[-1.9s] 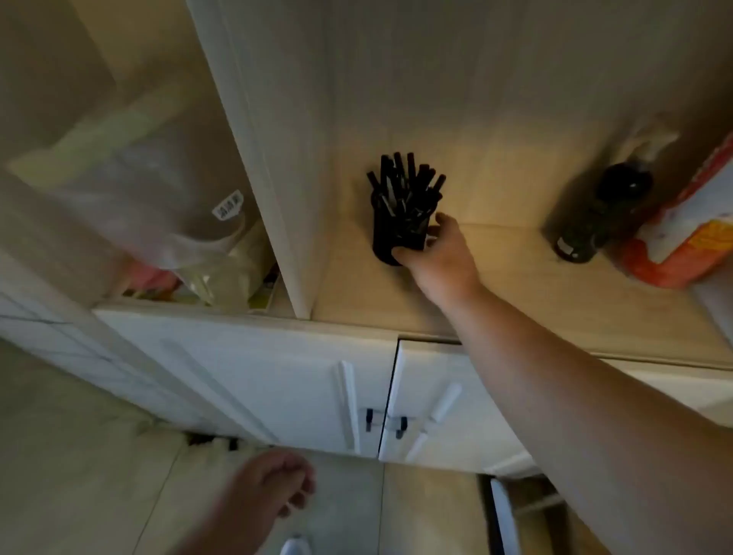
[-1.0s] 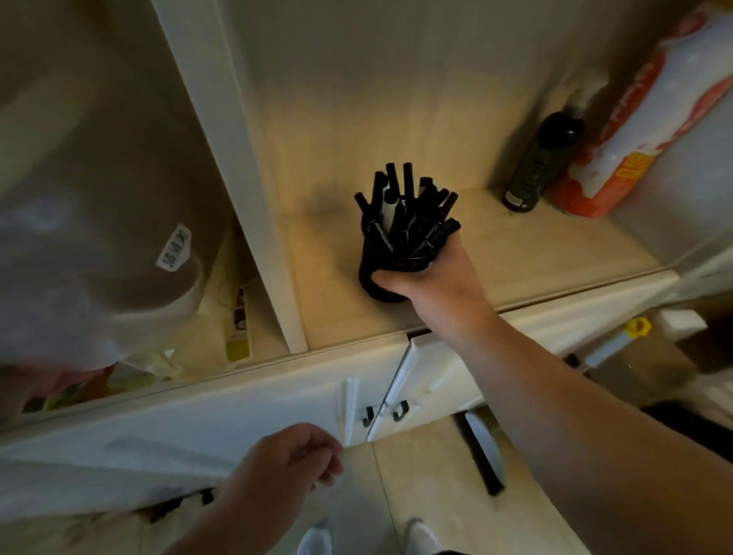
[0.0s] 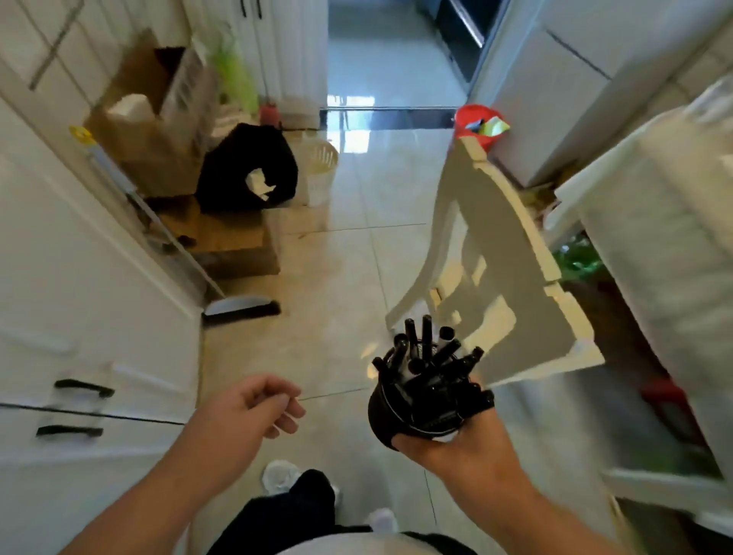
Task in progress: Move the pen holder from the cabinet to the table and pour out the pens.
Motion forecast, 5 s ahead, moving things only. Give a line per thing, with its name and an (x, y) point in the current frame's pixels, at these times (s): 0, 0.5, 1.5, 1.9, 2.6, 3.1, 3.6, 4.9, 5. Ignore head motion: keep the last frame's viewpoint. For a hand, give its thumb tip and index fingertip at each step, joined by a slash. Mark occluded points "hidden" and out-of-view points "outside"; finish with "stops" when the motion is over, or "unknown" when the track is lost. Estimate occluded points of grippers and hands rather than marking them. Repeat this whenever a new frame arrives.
black mesh pen holder: (412, 410) outside outside outside outside outside outside outside outside
bunch of black marker pens: (432, 368) outside outside outside outside outside outside outside outside
left hand: (274, 401)/(296, 400) (490, 468)/(531, 486) outside outside outside outside outside outside outside
right hand: (392, 445)/(414, 374) outside outside outside outside outside outside outside outside

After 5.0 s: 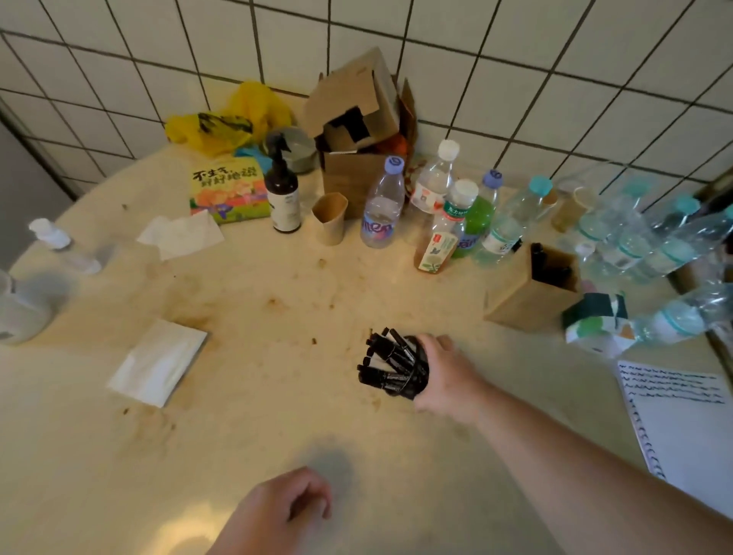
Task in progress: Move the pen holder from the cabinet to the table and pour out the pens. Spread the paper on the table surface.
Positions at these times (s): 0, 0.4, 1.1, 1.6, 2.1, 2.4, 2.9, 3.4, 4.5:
black mesh pen holder: (415, 367) (395, 370) (440, 373) (467, 379) (487, 376) stops
bunch of black marker pens: (387, 362) (366, 372) (373, 371) stops
black marker pen: hidden hidden (383, 401) (385, 417) stops
left hand: (315, 506)/(330, 509) (320, 513)/(324, 527) (333, 507)/(343, 520) (347, 508)/(365, 518) (354, 497)/(373, 497) (364, 490)/(385, 486) (430, 513)/(455, 513) (483, 551)/(506, 551) outside
right hand: (412, 405)/(411, 340) (398, 396)/(388, 342) (455, 394)/(435, 344) (473, 404)/(470, 345) (465, 408)/(495, 358) (465, 413)/(490, 368) (553, 554)/(557, 542) outside outside

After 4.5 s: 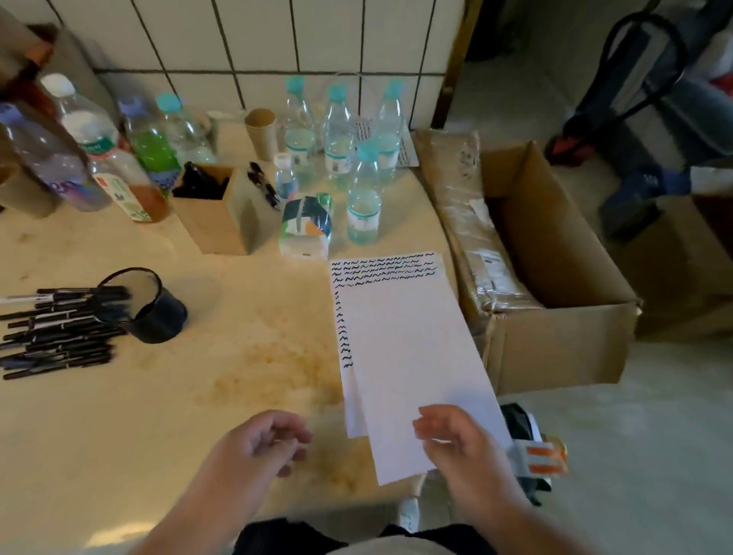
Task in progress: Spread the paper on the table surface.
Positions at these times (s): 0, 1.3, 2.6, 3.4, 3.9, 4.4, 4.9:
white sheet of paper: (415, 360) (364, 354) (145, 353) outside outside outside outside
left hand: (286, 442)/(302, 433) (216, 448)/(232, 442) outside outside outside outside outside
right hand: (424, 444)/(415, 421) (412, 431)/(408, 421) (200, 428)/(194, 409) (13, 417)/(32, 383) outside outside outside/(0, 459)

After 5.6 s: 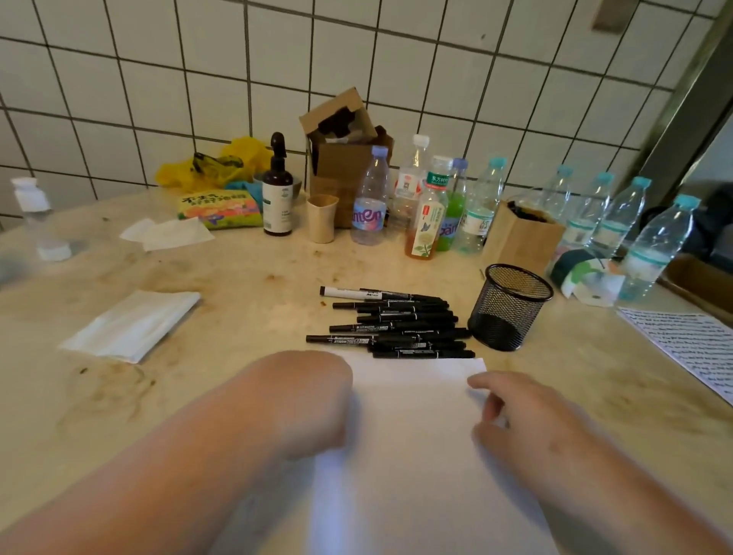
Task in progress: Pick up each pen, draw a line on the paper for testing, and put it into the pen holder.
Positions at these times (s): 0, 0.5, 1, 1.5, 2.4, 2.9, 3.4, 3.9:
white sheet of paper: (418, 463) (391, 445) stops
black marker pen: (424, 354) (416, 353) (423, 328) (420, 301) (406, 328) (406, 340) (399, 339) (391, 341)
left hand: (326, 413)/(319, 399) (336, 342)/(329, 346) (352, 378)/(345, 340) (359, 385)/(345, 343) (373, 375)/(365, 328) (372, 348)/(364, 376) (330, 313)/(318, 326) (324, 336)/(315, 343)
right hand: (480, 414)/(460, 372) (421, 349)/(419, 343) (423, 331)/(421, 320) (401, 294)/(400, 304) (383, 316)/(383, 325) (376, 336)/(400, 350) (374, 331)/(367, 343) (363, 332)/(357, 343)

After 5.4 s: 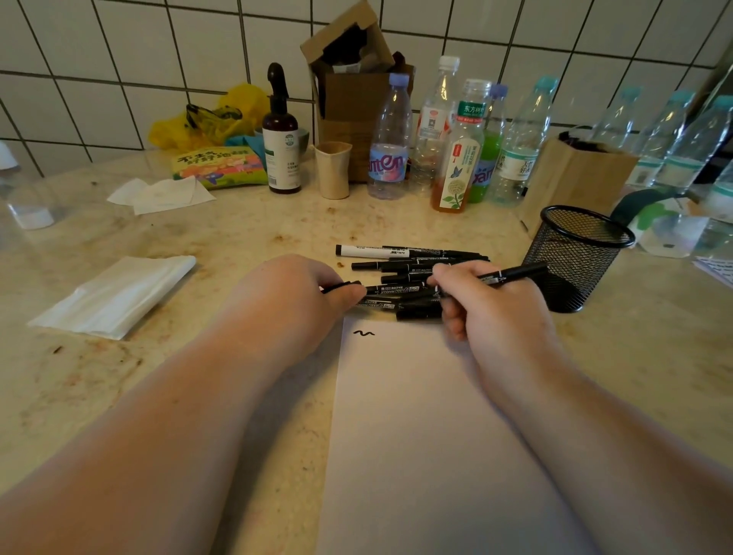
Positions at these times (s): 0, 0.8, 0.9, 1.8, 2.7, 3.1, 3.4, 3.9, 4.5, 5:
black marker pen: (481, 281) (458, 270) (455, 270) (452, 274) (606, 220) (573, 246) (558, 253) (581, 257) stops
black marker pen: hidden hidden hidden hidden (461, 310) (461, 310) (461, 310) (433, 310) (504, 271) (468, 286)
left hand: (361, 280)/(348, 302) (393, 283)/(412, 297) (393, 282)/(404, 301) (410, 293)/(392, 334) (399, 382)/(374, 360) (400, 379)/(377, 358) (400, 380)/(375, 360) (380, 304)/(350, 315) (411, 308)/(385, 317) (416, 300)/(414, 322)
right hand: (438, 265)/(426, 279) (445, 254)/(448, 261) (439, 256)/(439, 264) (427, 261)/(423, 285) (599, 195)/(599, 234) (563, 234)/(573, 245) (550, 240)/(567, 249) (418, 305)/(423, 288) (433, 298)/(431, 296) (445, 268)/(446, 288)

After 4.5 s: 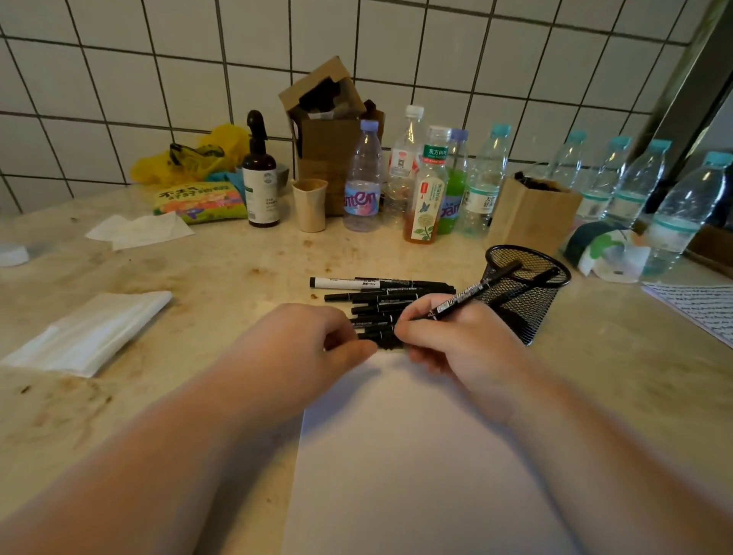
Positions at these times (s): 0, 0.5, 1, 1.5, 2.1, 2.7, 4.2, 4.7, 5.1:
black marker pen: (456, 303) (423, 318) (437, 318) (419, 336) (415, 339) (423, 339) (432, 308) (414, 317) (420, 317)
left hand: (375, 339)/(353, 347) (378, 331)/(378, 352) (313, 275)/(317, 317) (329, 326)/(312, 337) (330, 338)/(314, 335) (329, 338)/(316, 335) (344, 318)/(361, 319) (357, 322)/(360, 338) (360, 325)/(351, 350)
right hand: (395, 329)/(393, 327) (404, 301)/(403, 320) (429, 301)/(412, 319) (394, 323)/(383, 340) (390, 327)/(380, 343) (399, 333)/(389, 346) (442, 292)/(433, 300) (412, 303)/(412, 310) (416, 306)/(416, 316)

